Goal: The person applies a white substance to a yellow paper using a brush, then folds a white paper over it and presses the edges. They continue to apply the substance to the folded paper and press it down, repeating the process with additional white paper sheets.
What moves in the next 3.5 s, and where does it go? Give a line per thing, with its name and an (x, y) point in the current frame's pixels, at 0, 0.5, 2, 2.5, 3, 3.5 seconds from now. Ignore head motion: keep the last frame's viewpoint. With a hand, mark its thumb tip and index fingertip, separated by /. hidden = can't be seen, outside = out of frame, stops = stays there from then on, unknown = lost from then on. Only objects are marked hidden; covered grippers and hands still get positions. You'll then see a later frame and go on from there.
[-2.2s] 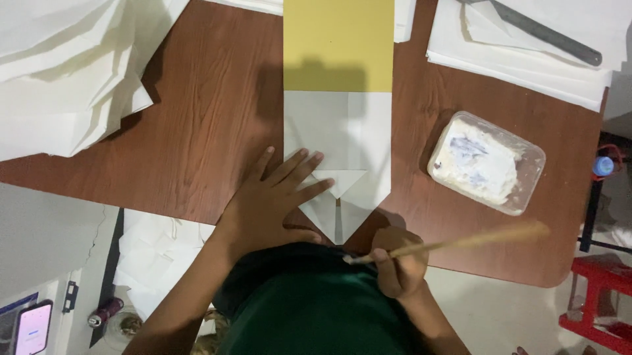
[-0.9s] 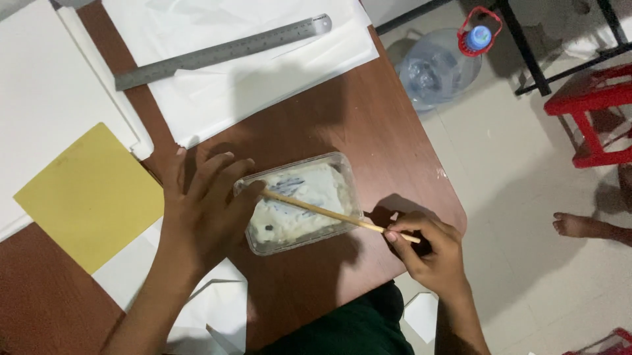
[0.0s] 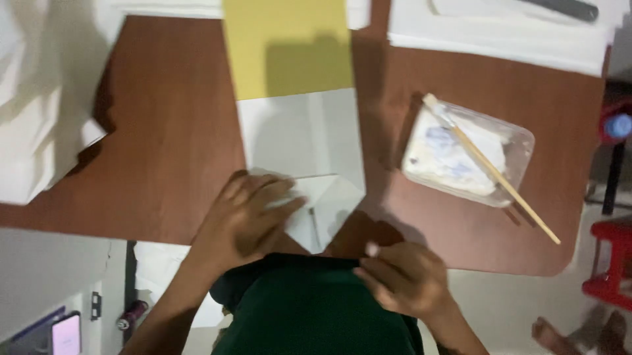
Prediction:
yellow cardboard template: (294, 82) (298, 75) (305, 80) (301, 76) (304, 78) (289, 108)
folded white paper bag: (304, 163) (303, 167) (307, 161) (302, 160) (306, 161) (300, 195)
left hand: (282, 216)/(304, 199) (295, 259)/(299, 210) (289, 219)/(284, 213) (286, 220)/(294, 204) (294, 222)/(301, 186) (299, 254)/(300, 250)
right hand: (368, 265)/(373, 263) (311, 256)/(312, 253) (329, 214)/(337, 212) (321, 213)/(335, 197) (330, 206)/(337, 194) (339, 265)/(361, 293)

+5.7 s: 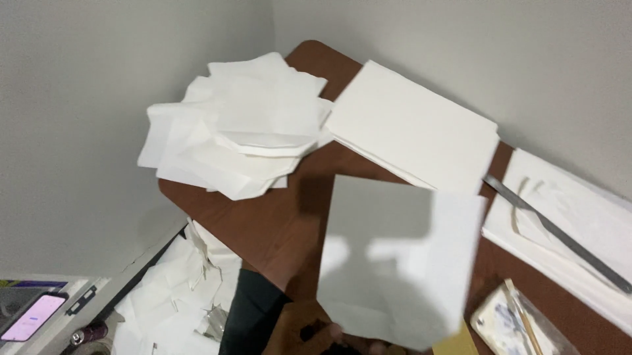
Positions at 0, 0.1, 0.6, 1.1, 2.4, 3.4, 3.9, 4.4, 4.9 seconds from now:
yellow cardboard template: (456, 345) (429, 289) (401, 262) (410, 279) (438, 295) (469, 326) (446, 340) (527, 303) (427, 256)
folded white paper bag: (397, 261) (353, 229) (270, 126) (262, 113) stops
white paper sheet: (413, 126) (413, 126) (413, 126) (413, 126) (454, 133) (401, 274) (330, 276) (379, 317) (385, 293)
left hand: (341, 326)/(337, 336) (312, 300)/(311, 308) (229, 151)/(223, 179) (358, 206)/(359, 207) (414, 151)/(389, 150) (386, 354)/(364, 348) (342, 322)/(341, 278) outside/(412, 329) (346, 274)/(364, 253)
right hand: outside/(364, 339) (376, 331)/(368, 315) (389, 284)/(390, 278) (432, 324)/(423, 325) outside/(481, 351) outside outside outside (432, 352)/(423, 339)

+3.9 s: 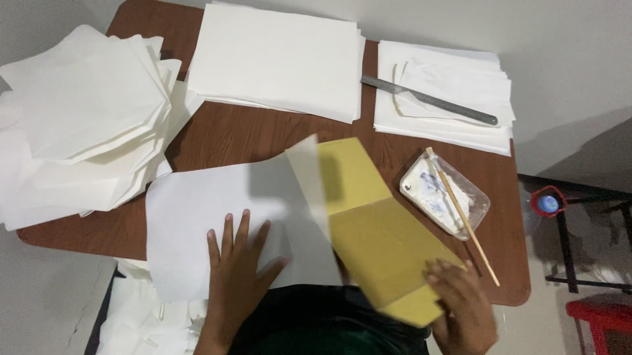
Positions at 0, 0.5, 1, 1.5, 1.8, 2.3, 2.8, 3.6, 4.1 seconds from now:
yellow cardboard template: (370, 227) (411, 163) (328, 166) (319, 163) stops
white paper sheet: (242, 227) (303, 235) (301, 220) (307, 207) stops
left hand: (285, 261)/(266, 225) (343, 259)/(343, 234) (269, 219)/(278, 192) (269, 205)/(272, 179) (269, 207)/(271, 181) (276, 210)/(273, 185) (275, 208)/(273, 183) (274, 209)/(272, 183) (279, 214)/(275, 187)
right hand: (435, 305)/(431, 279) (500, 283)/(507, 273) (359, 242)/(349, 236) (332, 249)/(336, 228) (336, 250)/(339, 230) stops

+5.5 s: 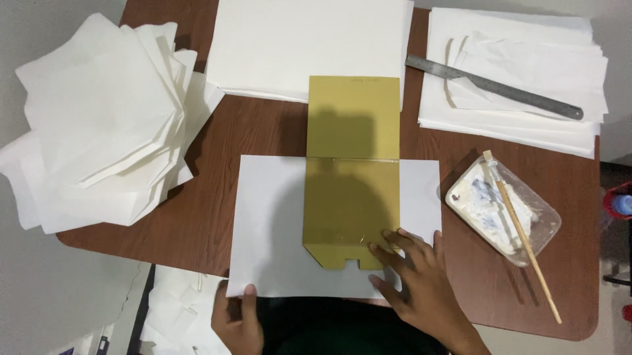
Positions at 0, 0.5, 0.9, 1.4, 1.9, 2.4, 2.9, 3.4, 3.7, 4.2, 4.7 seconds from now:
yellow cardboard template: (353, 172) (365, 152) (361, 148) (360, 146) (355, 145) (352, 155) (360, 154) (356, 148) (354, 144) (353, 137) (351, 135)
white paper sheet: (337, 228) (368, 224) (368, 222) (367, 222) (367, 218) (367, 224) (372, 228) (366, 225) (359, 224) (355, 219) (353, 216)
left hand: (249, 285)/(236, 274) (356, 290)/(355, 292) (357, 262)/(358, 218) (354, 273)/(367, 211) (345, 215)/(361, 200) (351, 225)/(360, 205) (349, 232)/(358, 209) (350, 230)/(366, 182) (351, 230)/(364, 179) (353, 228)/(359, 167) (358, 226)/(369, 174)
right hand: (374, 282)/(371, 247) (379, 279)/(379, 243) (381, 278)/(371, 241) (392, 264)/(388, 232) (393, 267)/(381, 258) (324, 325)/(301, 288) (419, 253)/(438, 229) (410, 240)/(426, 219) (405, 232)/(413, 234) (365, 224)/(374, 237) (354, 226)/(383, 239)

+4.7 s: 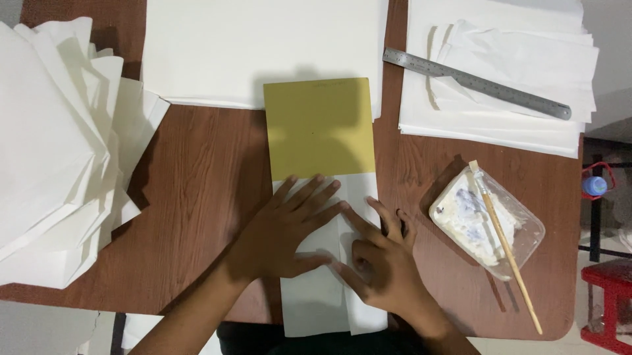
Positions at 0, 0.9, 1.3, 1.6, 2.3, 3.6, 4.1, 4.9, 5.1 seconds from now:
wooden glue brush: (507, 247) (507, 247) (507, 247) (507, 247) (502, 241) outside (545, 284) (588, 276) (571, 250)
yellow cardboard template: (322, 168) (323, 170) (324, 170) (321, 163) (308, 165) (301, 169) stops
clear plastic glue tub: (487, 222) (487, 222) (487, 222) (487, 222) (487, 222) (480, 227) (475, 228) stops
left hand: (335, 260)/(345, 202) (329, 248)/(338, 203) (330, 252)/(334, 196) (326, 252)/(329, 195) (312, 252)/(313, 197) (441, 257)/(467, 174) (435, 254)/(469, 176) stops
right hand: (332, 262)/(364, 274) (347, 351)/(339, 298) (349, 340)/(336, 311) (360, 341)/(356, 338) (508, 294)/(507, 297) (552, 223)/(543, 219) (506, 222)/(499, 229) (523, 218)/(516, 212) (510, 218)/(508, 225)

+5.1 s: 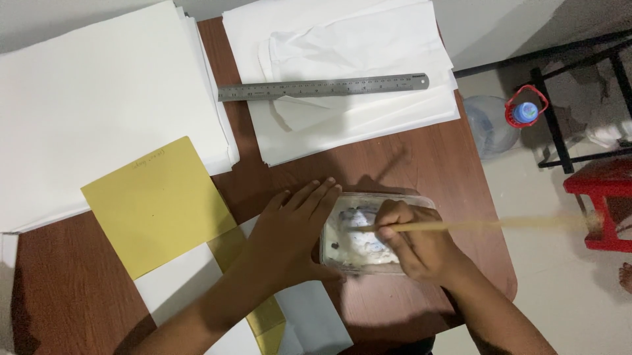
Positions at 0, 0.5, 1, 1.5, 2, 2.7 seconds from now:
wooden glue brush: (469, 225) (494, 225) (478, 211) (488, 193) (488, 214) (481, 188)
right hand: (381, 228)/(384, 234) (396, 223)/(390, 225) (392, 221)/(391, 232) (401, 227)/(401, 235) (396, 217)/(391, 219) (394, 215)/(394, 228)

